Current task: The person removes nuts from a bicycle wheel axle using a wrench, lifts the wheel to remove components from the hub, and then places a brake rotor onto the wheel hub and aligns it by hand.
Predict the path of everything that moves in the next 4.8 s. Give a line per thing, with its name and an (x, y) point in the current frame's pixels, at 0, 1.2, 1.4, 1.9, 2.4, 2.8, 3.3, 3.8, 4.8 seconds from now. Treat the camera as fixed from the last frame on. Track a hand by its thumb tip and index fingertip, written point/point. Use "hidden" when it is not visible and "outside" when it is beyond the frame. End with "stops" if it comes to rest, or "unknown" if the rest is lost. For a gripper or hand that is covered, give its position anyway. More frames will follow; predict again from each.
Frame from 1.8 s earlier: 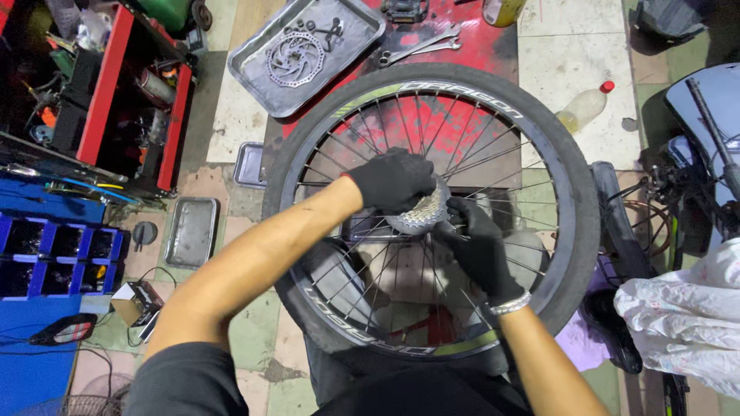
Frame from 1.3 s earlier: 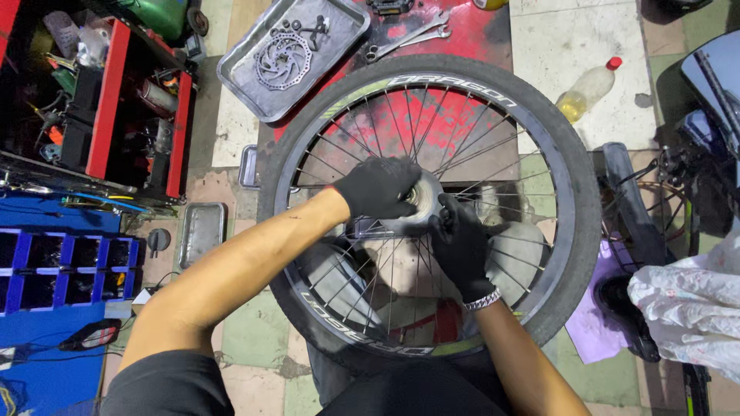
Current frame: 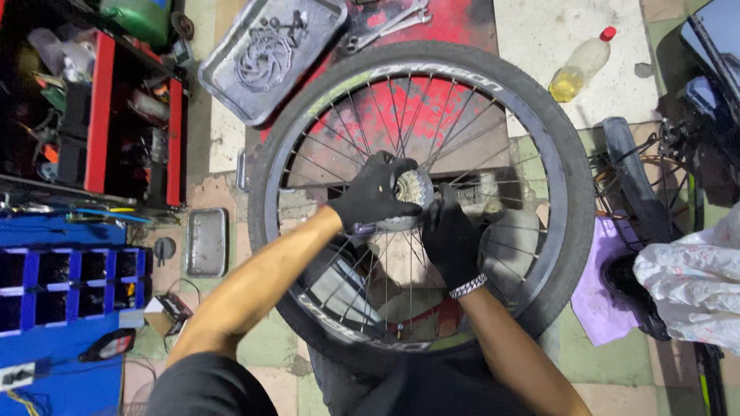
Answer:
left hand: (413, 212)/(410, 164) (396, 214)/(391, 173) (384, 209)/(414, 185) (388, 201)/(396, 182) (386, 215)/(416, 192) (407, 206)/(381, 177) (410, 209)/(382, 184) (407, 204)/(376, 193) (366, 157)/(395, 162)
right hand: (432, 206)/(444, 185) (429, 209)/(438, 187) (425, 213)/(436, 188) (423, 211)/(434, 187) (419, 217)/(428, 212) (424, 214)/(434, 187) (424, 214)/(432, 189) (426, 212)/(433, 187) (410, 165)/(409, 153)

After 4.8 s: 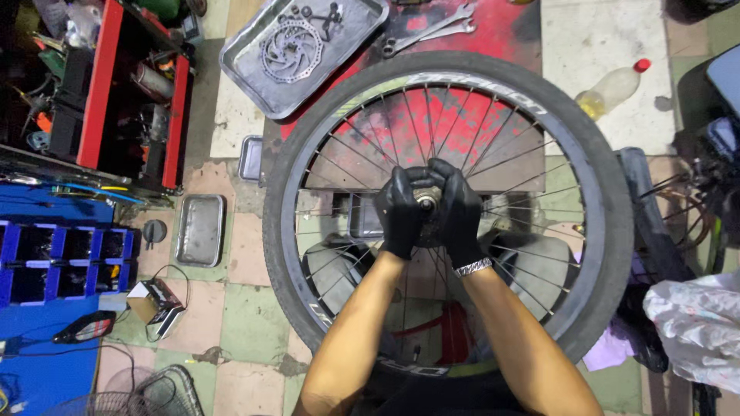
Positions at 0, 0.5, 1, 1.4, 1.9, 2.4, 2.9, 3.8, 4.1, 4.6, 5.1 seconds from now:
bicycle wheel with black tire: (444, 220) (445, 222) (427, 242) (427, 248) (429, 234) (448, 222) (437, 144) (413, 109) (414, 107) (408, 104) (400, 96)
silver sprocket cassette: (428, 208) (429, 210) (418, 220) (422, 222) (421, 209) (422, 199) (378, 173) (379, 155) (379, 155) (374, 154) (365, 140)
left hand: (396, 167)/(424, 175) (410, 161)/(432, 177) (462, 325)/(466, 294) (420, 215)/(402, 214) (412, 194)/(409, 187) (412, 174)/(396, 183) (347, 170)/(357, 187) (347, 163)/(354, 187) (354, 166)/(359, 171) (350, 156)/(356, 173) (339, 156)/(336, 152)
right hand: (440, 180)/(438, 166) (461, 179)/(447, 165) (478, 278)/(488, 243) (451, 289)/(465, 263) (447, 299)/(459, 274) (589, 287)/(590, 279) (472, 191)/(581, 25) (445, 257)/(469, 145) (445, 254)/(466, 142) (442, 245)/(465, 134) (432, 290)/(475, 162)

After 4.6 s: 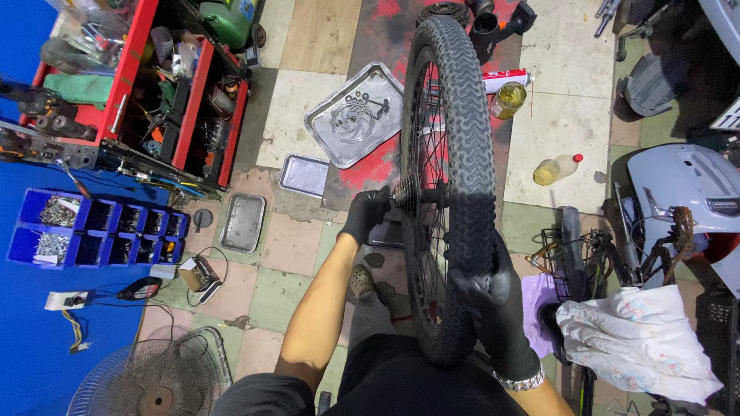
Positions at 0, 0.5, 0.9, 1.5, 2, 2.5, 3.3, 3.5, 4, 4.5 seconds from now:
bicycle wheel with black tire: (445, 194) (441, 188) (432, 215) (444, 267) (440, 273) (425, 277) (436, 266) (431, 272) stops
large metal parts tray: (356, 116) (356, 116) (356, 116) (356, 116) (356, 116) (356, 116) (360, 110) (353, 134) (347, 270) (347, 286)
silver brake rotor: (351, 122) (351, 122) (351, 122) (351, 122) (351, 122) (351, 122) (347, 116) (339, 140) (339, 274) (345, 295)
left hand: (389, 192)/(389, 203) (383, 192)/(380, 188) (434, 244)/(442, 231) (318, 304)/(314, 283) (327, 285)/(326, 276) (328, 273)/(312, 271) (331, 146)/(333, 151) (327, 175)/(331, 180) (355, 315)/(343, 302) (330, 297)/(315, 286)
right hand: (459, 275)/(473, 228) (444, 290)/(474, 234) (425, 342)/(422, 280) (374, 391)/(360, 341) (372, 378)/(372, 339) (378, 362)/(364, 343) (378, 302)/(375, 289) (377, 295)/(374, 282) (379, 297)/(382, 275) (390, 293)/(386, 274)

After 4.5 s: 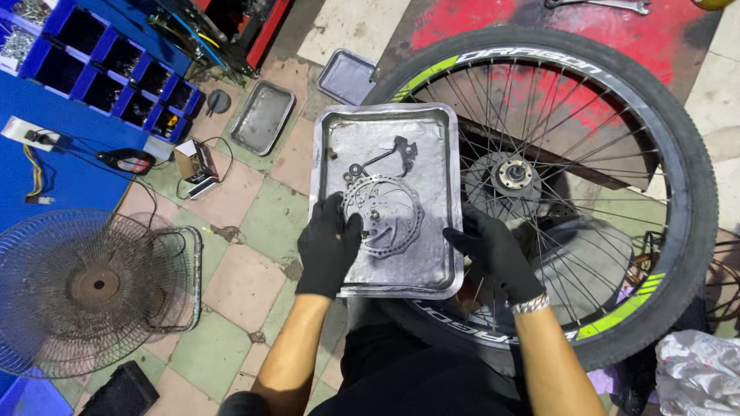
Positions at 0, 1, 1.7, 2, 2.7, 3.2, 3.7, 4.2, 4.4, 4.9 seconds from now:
large metal parts tray: (387, 199) (407, 189) (386, 230) stops
silver brake rotor: (380, 216) (388, 208) (378, 233) stops
white stained rag: (700, 372) (700, 372) outside (718, 379) (648, 306) (604, 276) (635, 240) (556, 92) (545, 134) (566, 114)
left hand: (356, 217)/(340, 198) (402, 194)/(393, 182) (692, 310)/outside (661, 324)/(668, 321) (617, 295)/(611, 278) (660, 224)/(652, 203) (614, 258)/(622, 220) (577, 73)/(572, 9) (526, 127)/(535, 71) (521, 113)/(564, 96)
right hand: (442, 234)/(441, 210) (539, 248)/(566, 233) outside (680, 317)/(708, 322) (688, 271)/(688, 255) (620, 302)/(633, 285) (658, 218)/(650, 184) (729, 188)/(644, 136) (577, 206)/(658, 175) (603, 172)/(624, 132)

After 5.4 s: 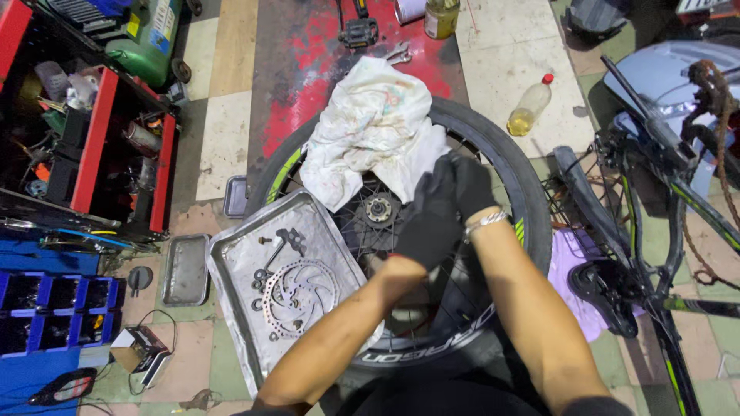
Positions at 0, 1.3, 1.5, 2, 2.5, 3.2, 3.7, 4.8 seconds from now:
large metal parts tray: (291, 295) (291, 295) (291, 295) (288, 279) (286, 272) (285, 278) stops
silver brake rotor: (301, 298) (301, 298) (301, 298) (301, 298) (309, 279) (339, 255) (368, 275) (378, 205)
left hand: (457, 212)/(454, 169) (433, 141)/(433, 115) (412, 191)/(412, 191) (255, 310)/(241, 309) (273, 298)/(278, 301) (295, 280)/(300, 278) (309, 287)/(311, 279) (348, 221)/(340, 214)
right hand: (443, 174)/(441, 167) (420, 127)/(409, 127) (401, 128)/(401, 123) (430, 145)/(457, 139) (364, 269)/(361, 260) (389, 255)/(381, 243) (428, 255)/(408, 249) (407, 204)/(410, 200)

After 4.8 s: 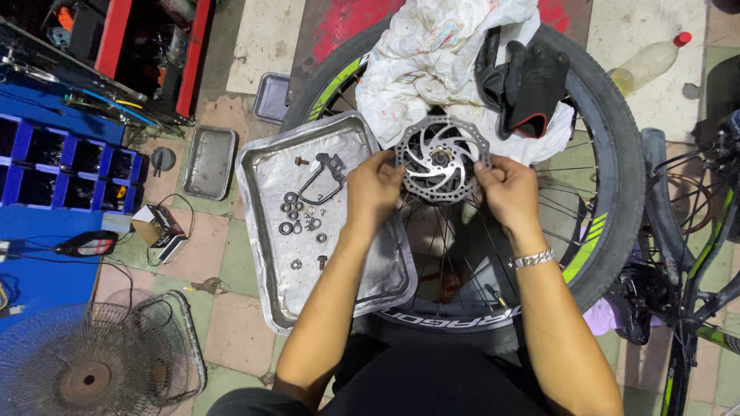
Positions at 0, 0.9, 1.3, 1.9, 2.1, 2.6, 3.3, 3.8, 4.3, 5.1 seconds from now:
small rotor bolt: (313, 214) (313, 214) (313, 214) (313, 214) (313, 214) (313, 214) (313, 214) (313, 214) (316, 209) (427, 161)
left hand: (403, 170)/(394, 158) (432, 194)/(416, 160) (431, 193)/(416, 159) (431, 194)/(415, 159) (432, 194)/(415, 159) (433, 192)/(416, 158) (307, 214)/(300, 207) (307, 266)/(299, 252) (319, 213)/(314, 206) (427, 169)/(428, 157)
right hand: (476, 165)/(478, 160) (471, 181)/(486, 147) (470, 181)/(486, 147) (471, 180)/(485, 147) (471, 180)/(485, 148) (470, 183)/(486, 150) (454, 209)/(462, 187) (360, 274)/(357, 261) (366, 276)/(360, 264) (465, 193)/(472, 183)

